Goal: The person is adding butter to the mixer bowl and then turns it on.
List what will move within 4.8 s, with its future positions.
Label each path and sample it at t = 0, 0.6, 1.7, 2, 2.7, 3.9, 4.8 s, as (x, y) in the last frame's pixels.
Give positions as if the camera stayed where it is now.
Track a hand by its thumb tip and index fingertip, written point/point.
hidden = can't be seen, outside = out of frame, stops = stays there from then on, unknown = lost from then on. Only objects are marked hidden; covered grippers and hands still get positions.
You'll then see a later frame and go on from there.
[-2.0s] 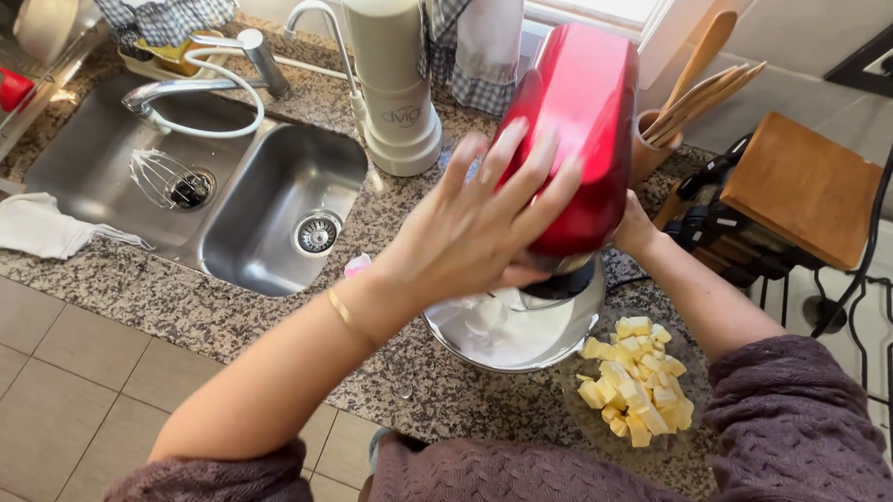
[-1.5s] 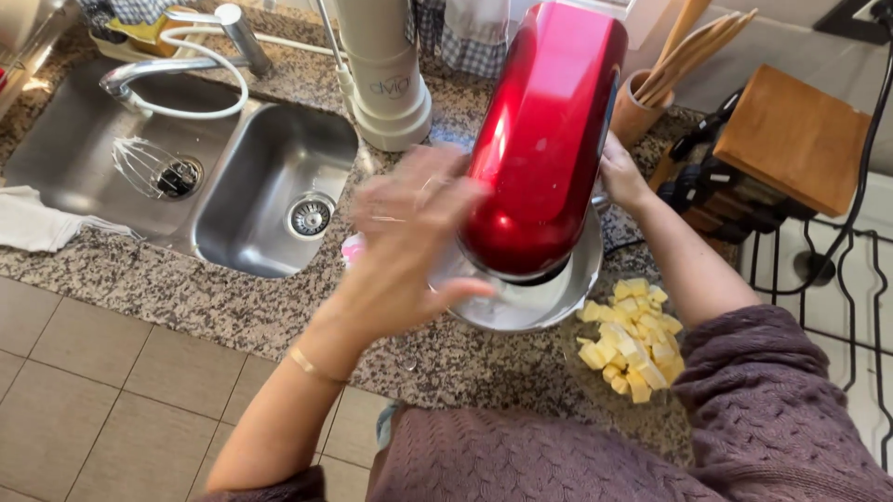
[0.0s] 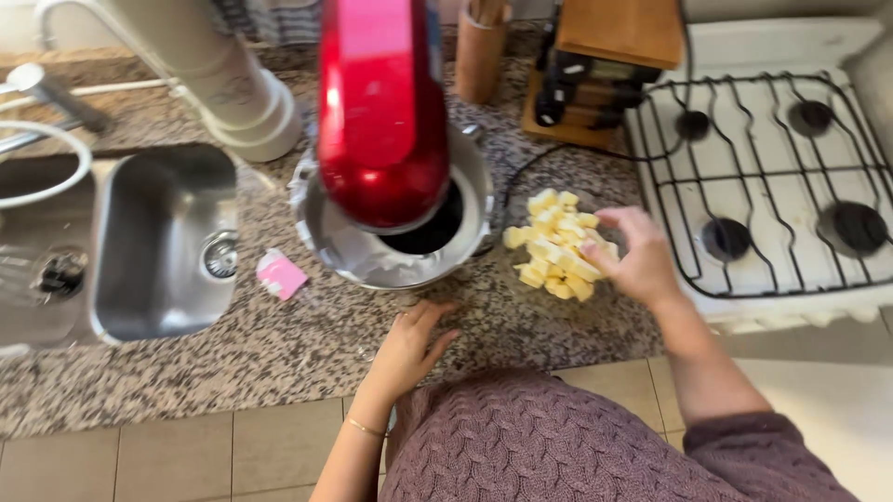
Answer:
clump of butter cubes: hidden (589, 282) (443, 232) (441, 236) (429, 241) hidden hidden
left hand: (454, 335)/(451, 307) (558, 278)/(572, 256) (337, 287)/(328, 268) (341, 294)/(337, 266) (347, 289)/(348, 275) (502, 244)/(512, 212) (473, 307)/(469, 281)
right hand: (589, 241)/(600, 219) (576, 280)/(590, 271) (449, 234)/(445, 213) (447, 237)/(443, 218) (442, 242)/(431, 235) (537, 269)/(536, 247) (451, 238)/(453, 206)

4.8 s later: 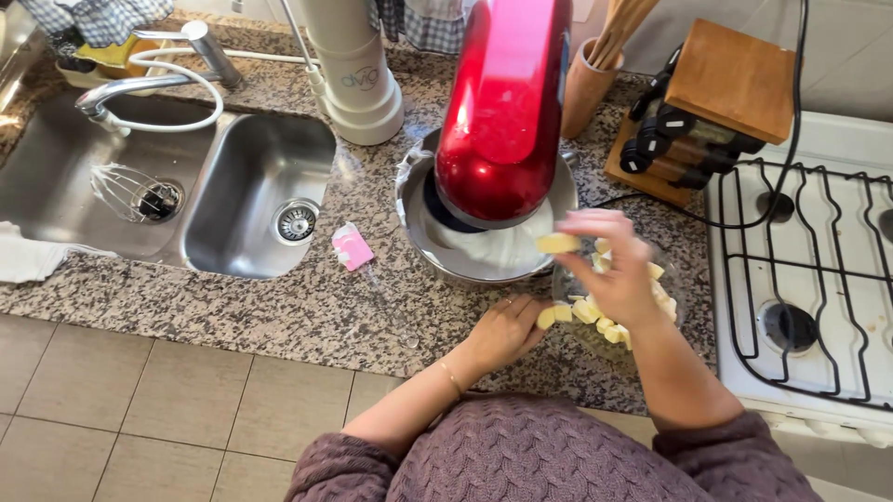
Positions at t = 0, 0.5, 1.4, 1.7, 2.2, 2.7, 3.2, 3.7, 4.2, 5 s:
butter cube: (546, 318) (562, 335) (455, 260) (452, 249) hidden hidden hidden hidden hidden hidden
butter cube: (562, 312) (583, 331) (564, 230) hidden hidden hidden hidden hidden hidden hidden
clump of butter cubes: hidden hidden hidden hidden hidden hidden (651, 283) (616, 239) (541, 232) hidden
left hand: (542, 330)/(545, 304) (558, 349)/(563, 320) (472, 270)/(451, 244) (466, 257)/(449, 230) (524, 339)/(539, 327) (608, 353)/(615, 294) (596, 327)/(610, 317) (586, 321)/(597, 308) (590, 321)/(605, 308) (596, 333)/(603, 307)
right hand: (554, 255)/(567, 227) (578, 357)/(575, 307) (561, 241)/(575, 216) (652, 240)/(681, 220) (685, 304)/(711, 283) (629, 325)/(654, 265) (656, 305)/(645, 265) (583, 250)/(598, 218) (601, 227)/(619, 196) (633, 310)/(644, 281)

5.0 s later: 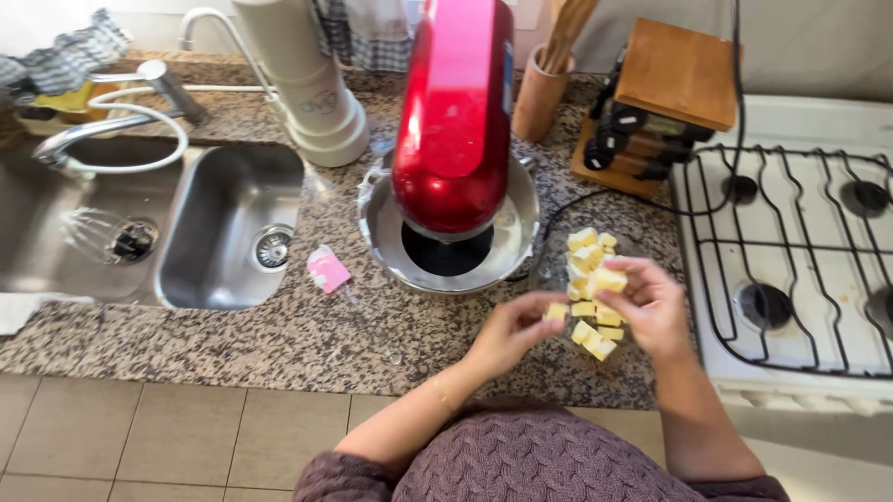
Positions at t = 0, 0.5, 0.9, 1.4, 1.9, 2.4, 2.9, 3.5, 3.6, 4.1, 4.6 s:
butter cube: (607, 282) (489, 256) hidden hidden hidden hidden hidden hidden hidden hidden hidden
butter cube: (555, 311) (445, 274) (455, 280) hidden hidden hidden hidden hidden hidden hidden hidden
butter cube: hidden hidden hidden hidden hidden (587, 277) (468, 278) hidden hidden hidden hidden
clump of butter cubes: hidden hidden hidden (586, 251) (593, 252) (620, 280) (547, 247) (543, 233) (544, 232) (575, 224) (508, 257)
left hand: (560, 323)/(565, 297) (449, 282)/(438, 256) (490, 309)/(479, 294) (577, 271)/(572, 238) (584, 264)/(576, 244) (597, 294)/(587, 272) (481, 287)/(464, 264) (470, 284)/(456, 264) (462, 283)/(448, 265) (358, 280)/(352, 264) (340, 287)/(339, 266)
right hand: (595, 296)/(602, 267) (515, 244)/(518, 226) (650, 251)/(665, 234) (578, 282)/(586, 228) (590, 275)/(590, 243) (607, 296)/(603, 271) (540, 260)/(542, 236) (538, 242)/(538, 226) (538, 237)/(539, 225) (567, 239)/(582, 212) (547, 228)/(557, 207)

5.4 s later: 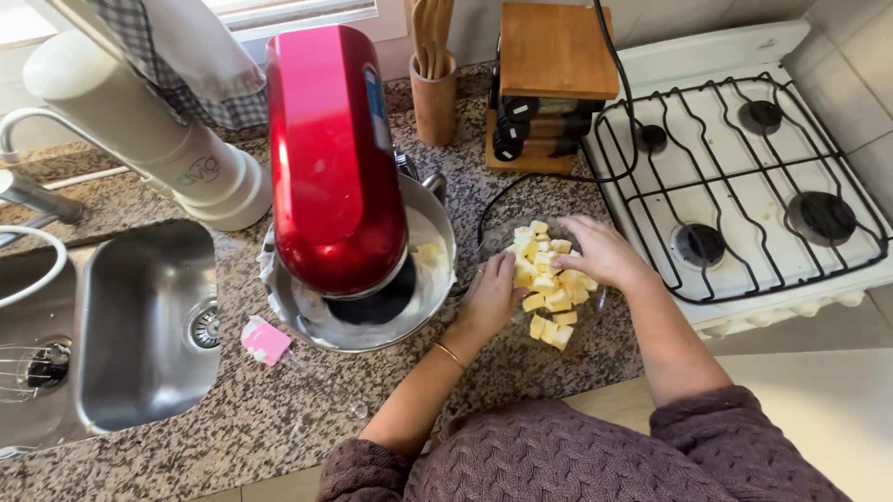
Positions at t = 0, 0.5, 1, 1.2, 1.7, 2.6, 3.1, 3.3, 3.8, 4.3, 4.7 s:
butter cube: hidden hidden (574, 240) (535, 238) (400, 278) hidden hidden hidden hidden hidden hidden
butter cube: hidden hidden hidden hidden hidden (496, 350) (383, 346) hidden hidden hidden hidden
butter cube: hidden hidden hidden hidden hidden (516, 285) (421, 262) (407, 266) hidden hidden hidden
left hand: (527, 289)/(511, 254) (526, 282)/(509, 258) (514, 283)/(524, 263) (511, 284)/(518, 258) (498, 283)/(489, 264) (494, 357)/(490, 331) (399, 346)/(374, 347) (393, 339)/(374, 338) (450, 373)/(438, 341) (512, 277)/(504, 246) (510, 255)/(509, 237)
right hand: (553, 264)/(559, 219) (560, 273)/(529, 258) (574, 241)/(567, 233) (540, 250)/(530, 229) (449, 239)/(424, 232) (526, 285)/(519, 260) (432, 259)/(441, 242) (474, 237)/(489, 222) (557, 249)/(572, 227) (524, 261)/(515, 207) (525, 255)/(514, 232)

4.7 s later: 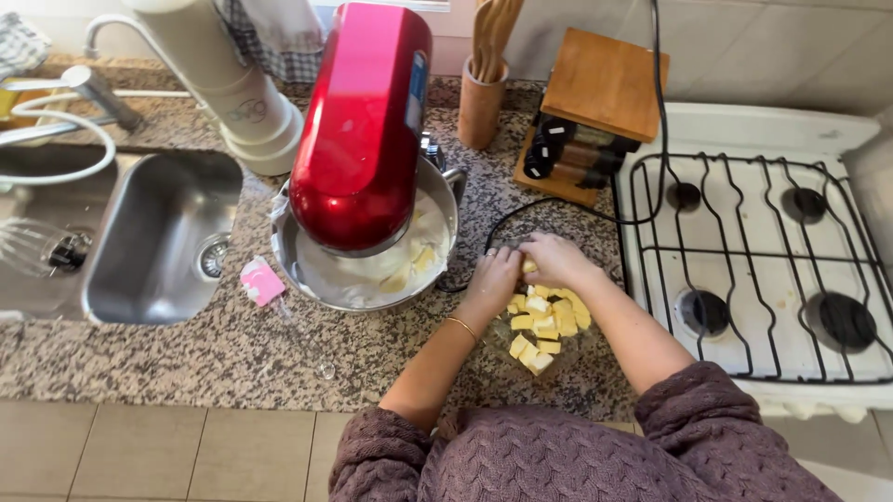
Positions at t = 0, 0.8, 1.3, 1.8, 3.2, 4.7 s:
butter cube: hidden (519, 283) (385, 285) hidden hidden hidden
clump of butter cubes: (530, 264) (537, 253) (491, 220) (437, 290) (437, 270) (442, 215)
butter cube: hidden hidden hidden (412, 296) (417, 334) (382, 369)
left hand: (514, 275)/(517, 258) (513, 282)/(508, 272) (397, 298)/(375, 274) (429, 314)/(411, 265) (420, 300)/(404, 273) (393, 364)/(375, 353)
right hand: (527, 279)/(524, 254) (533, 265)/(523, 251) (486, 240)/(480, 200) (443, 317)/(428, 282) (426, 289)/(422, 267) (441, 223)/(437, 203)

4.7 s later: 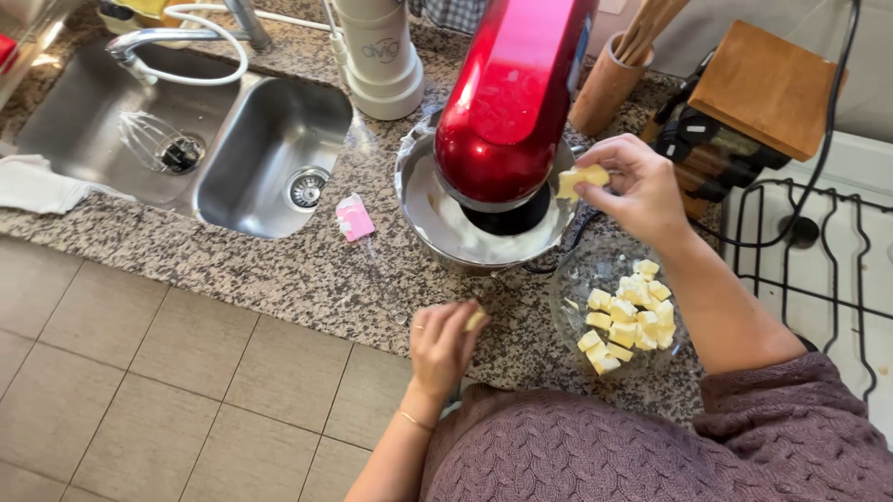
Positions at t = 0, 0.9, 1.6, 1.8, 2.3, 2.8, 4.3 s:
clump of butter cubes: (582, 179) (569, 182) (593, 169) (591, 165) (582, 164) (529, 214) hidden
left hand: (486, 317)/(473, 301) (437, 238)/(419, 216) (405, 241)/(385, 224) (406, 244)/(383, 226) (402, 246)/(381, 229) (403, 248)/(383, 230) (575, 401)/(599, 363)
right hand: (576, 187)/(578, 166) (548, 189)/(578, 174) (577, 180)/(589, 156) (580, 173)/(591, 150) (573, 169)/(593, 149) (597, 165)/(607, 155) (724, 286)/(739, 283)

